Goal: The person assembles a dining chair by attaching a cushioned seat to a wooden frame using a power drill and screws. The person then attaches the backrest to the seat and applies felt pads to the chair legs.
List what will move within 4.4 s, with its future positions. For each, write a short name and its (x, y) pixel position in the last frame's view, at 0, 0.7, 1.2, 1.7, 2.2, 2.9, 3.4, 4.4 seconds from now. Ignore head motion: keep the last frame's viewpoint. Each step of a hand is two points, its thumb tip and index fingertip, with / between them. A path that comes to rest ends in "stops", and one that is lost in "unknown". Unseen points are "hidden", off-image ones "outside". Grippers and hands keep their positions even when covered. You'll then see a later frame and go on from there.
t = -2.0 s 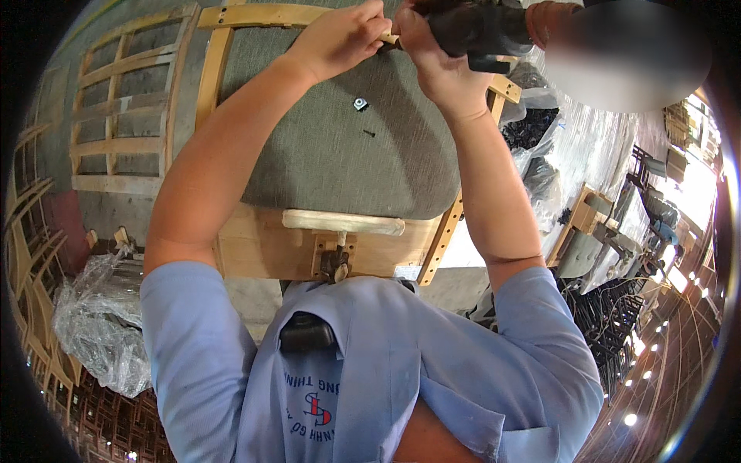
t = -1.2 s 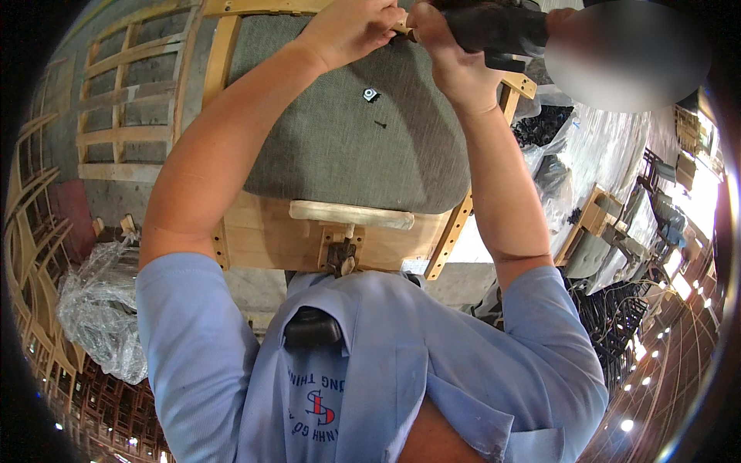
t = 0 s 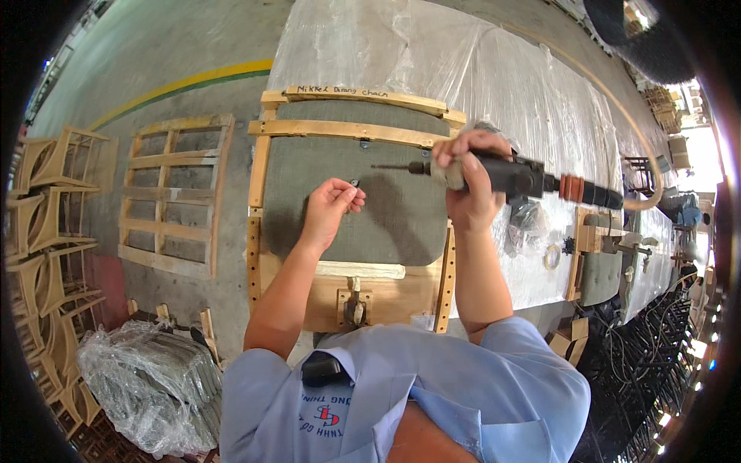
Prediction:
black pneumatic screwdriver with orange collar: (504, 178) (523, 218) (533, 221) (508, 227) (413, 207) (314, 130) (296, 118) (287, 119)
small black screw: (357, 184) (386, 202) (437, 199) (406, 215) (293, 184) (241, 116) (238, 119) hidden
small metal bracket: (354, 183) (354, 183) (354, 183) (313, 162) (299, 137) stops
left hand: (356, 193)/(356, 192) (366, 195)/(375, 200) (346, 177)/(337, 180) (311, 162)/(307, 162) (302, 141)/(294, 140) (300, 139)/(299, 127) (302, 139)/(297, 132) (299, 131)/(293, 132)
right hand: (461, 159)/(470, 140) (482, 207)/(492, 185) (505, 205)/(514, 190) (471, 215)/(480, 197) (391, 203)/(405, 183) (306, 132)/(314, 113) (293, 122)/(297, 107) (283, 127)/(285, 108)

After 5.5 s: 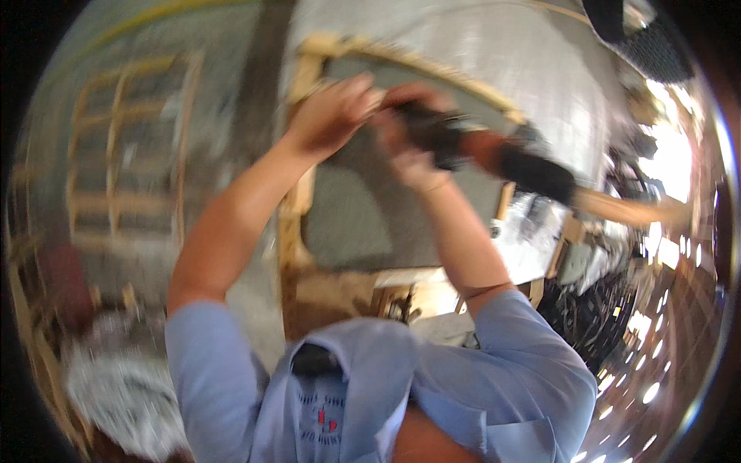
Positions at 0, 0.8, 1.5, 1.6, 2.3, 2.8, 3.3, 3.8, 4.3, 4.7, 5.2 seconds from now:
black pneumatic screwdriver with orange collar: (446, 137) (557, 217) (532, 178) (537, 183) (541, 200) (541, 200) (541, 200) (541, 200) (541, 200) (541, 200) hidden
small metal bracket: hidden (374, 119) (374, 119) (374, 119) (374, 119) (374, 119) (378, 122) (387, 130) (391, 244) (590, 392) (656, 385)
gray-green upholstered cushion: (376, 185) (376, 185) (376, 185) (376, 185) (376, 185) (376, 185) (408, 160) (416, 169) (423, 255) (527, 367) (618, 360)
toggle clamp with long white pressure bar: (405, 304) (405, 304) (405, 304) (405, 304) (406, 286) (417, 314) (426, 319) stops
left hand: (363, 108)/(369, 95) (328, 97)/(336, 78) (332, 220)/(324, 208) (336, 236)/(328, 225) (408, 279)/(407, 273) (415, 306)/(413, 302) (299, 192)/(273, 189) (291, 189)/(255, 186) (299, 299)/(259, 259) (435, 438)/(408, 388) (568, 388)/(580, 350)
right hand: (371, 131)/(386, 101) (535, 203)/(528, 194) (524, 165)/(517, 172) (524, 174)/(522, 179) (424, 251)/(429, 234) (426, 254)/(434, 240) (469, 211)/(457, 217) (480, 221)/(464, 218) (493, 284)/(468, 261) (523, 395)/(527, 365) (582, 374)/(593, 352)

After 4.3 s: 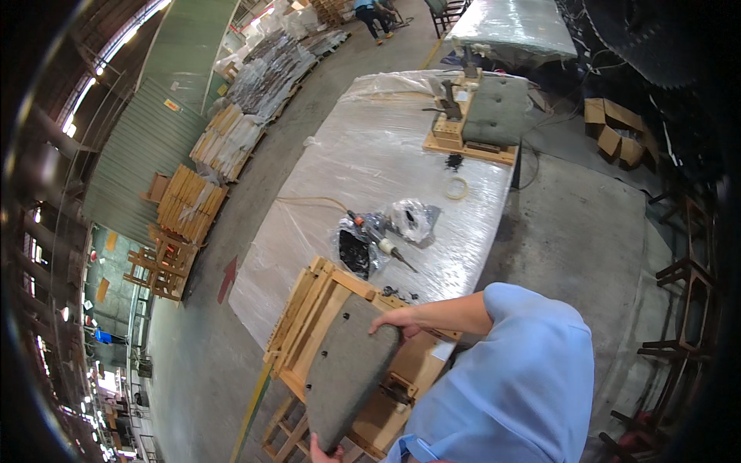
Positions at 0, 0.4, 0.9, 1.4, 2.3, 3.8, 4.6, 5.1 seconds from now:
small metal bracket: (309, 387) (244, 376) (227, 220) (309, 150) hidden hidden hidden hidden
gray-green upholstered cushion: (350, 368) (349, 370) (400, 164) (361, 123) (396, 120) stops
brown wooden chair frame: hidden hidden hidden hidden hidden (699, 241) (690, 233) (674, 206)
left hand: (306, 427)/(311, 428) (316, 449)/(308, 430) (423, 307)/(391, 273) (369, 132)/(367, 136) (389, 70)/(392, 70) (643, 192)/(638, 194) (663, 231)/(656, 235) (656, 240)/(650, 244)
right hand: (370, 336)/(372, 339) (443, 366)/(412, 344) (534, 172)/(499, 150) (599, 245)/(600, 254) (612, 250)/(613, 253) (687, 272)/(686, 276) (706, 238)/(707, 243) (671, 197)/(669, 198)

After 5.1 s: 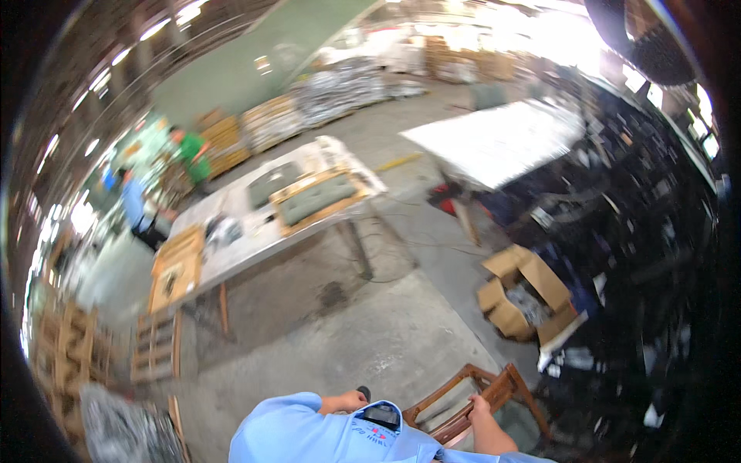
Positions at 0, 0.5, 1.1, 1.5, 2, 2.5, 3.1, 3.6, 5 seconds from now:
brown wooden chair frame: (475, 411) (396, 330) (344, 266) (347, 262) (336, 262) (299, 228) (297, 223) (299, 223) (303, 233)
left hand: (366, 408)/(363, 407) (368, 385)/(377, 376) (316, 287)/(307, 276) (310, 274)/(302, 269) (295, 270)/(289, 271) (258, 232)/(261, 241) (256, 229)/(260, 241) (259, 232)/(263, 244) (263, 228)/(267, 244)
right hand: (468, 398)/(472, 399) (426, 309)/(430, 318) (384, 237)/(377, 245) (373, 229)/(361, 241) (385, 232)/(385, 238) (351, 206)/(348, 221) (333, 194)/(336, 206) (335, 194)/(339, 206) (322, 200)/(331, 210)

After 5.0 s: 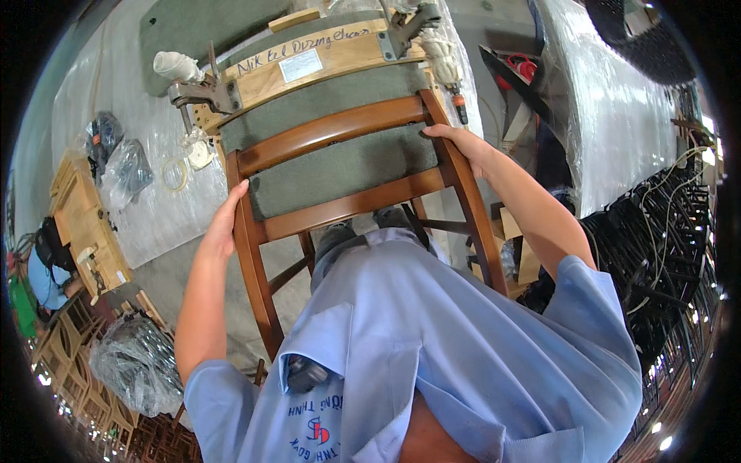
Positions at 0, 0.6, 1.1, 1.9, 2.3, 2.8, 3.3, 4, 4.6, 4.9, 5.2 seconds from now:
brown wooden chair frame: (350, 197) (349, 197) (350, 199) (351, 201) (354, 196) (345, 195) (333, 195) (327, 201) (331, 186) (332, 188) (349, 182)
toggle clamp with white-wrapped handle and pad: (195, 97) (195, 97) (195, 97) (195, 97) (195, 97) (195, 97) (195, 97) (195, 97) (194, 101) (212, 97) (201, 98)
left hand: (244, 181)/(254, 187) (250, 190)/(252, 200) (254, 189)/(257, 197) (267, 184)/(274, 186) (269, 180)/(275, 187) (269, 178)/(273, 188) (264, 179)/(269, 186) (276, 179)/(279, 192) (272, 177)/(275, 190) (272, 175)/(278, 188) (270, 175)/(271, 184)
right hand: (425, 130)/(428, 140) (433, 143)/(442, 157) (434, 138)/(445, 137) (280, 197)/(283, 173) (283, 198)/(280, 173) (269, 125)/(267, 92) (260, 139)/(255, 106) (272, 134)/(270, 90) (217, 22)/(224, 20) (170, 27)/(186, 25) (216, 50)/(237, 16)

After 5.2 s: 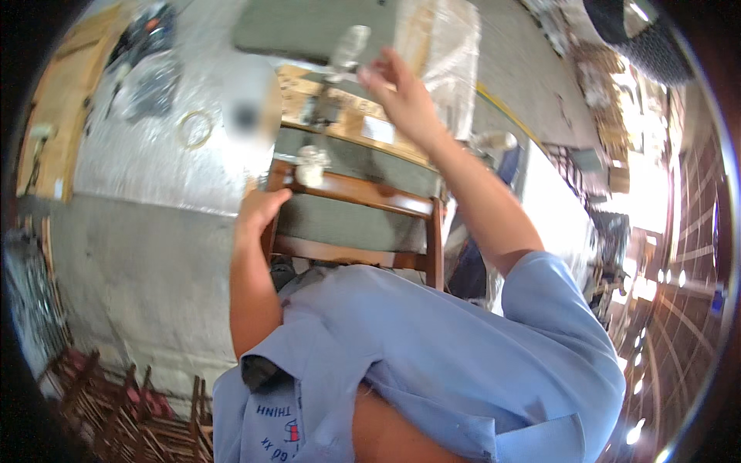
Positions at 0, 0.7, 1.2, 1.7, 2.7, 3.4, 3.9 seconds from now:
toggle clamp with white-wrapped handle and pad: (328, 98) (328, 98) (328, 98) (328, 98) (325, 105) (320, 109) (309, 103)
left hand: (290, 194)/(275, 201) (273, 189)/(259, 188) (273, 189)/(264, 192) (279, 185)/(270, 187) (294, 193)/(275, 198) (292, 192)/(274, 195) (287, 186)/(269, 185)
right hand: (372, 80)/(390, 65) (426, 230)/(413, 233) (425, 232)/(412, 233) (429, 224)/(436, 221) (333, 35)/(341, 50) (337, 42)/(347, 52) (430, 231)/(437, 235)

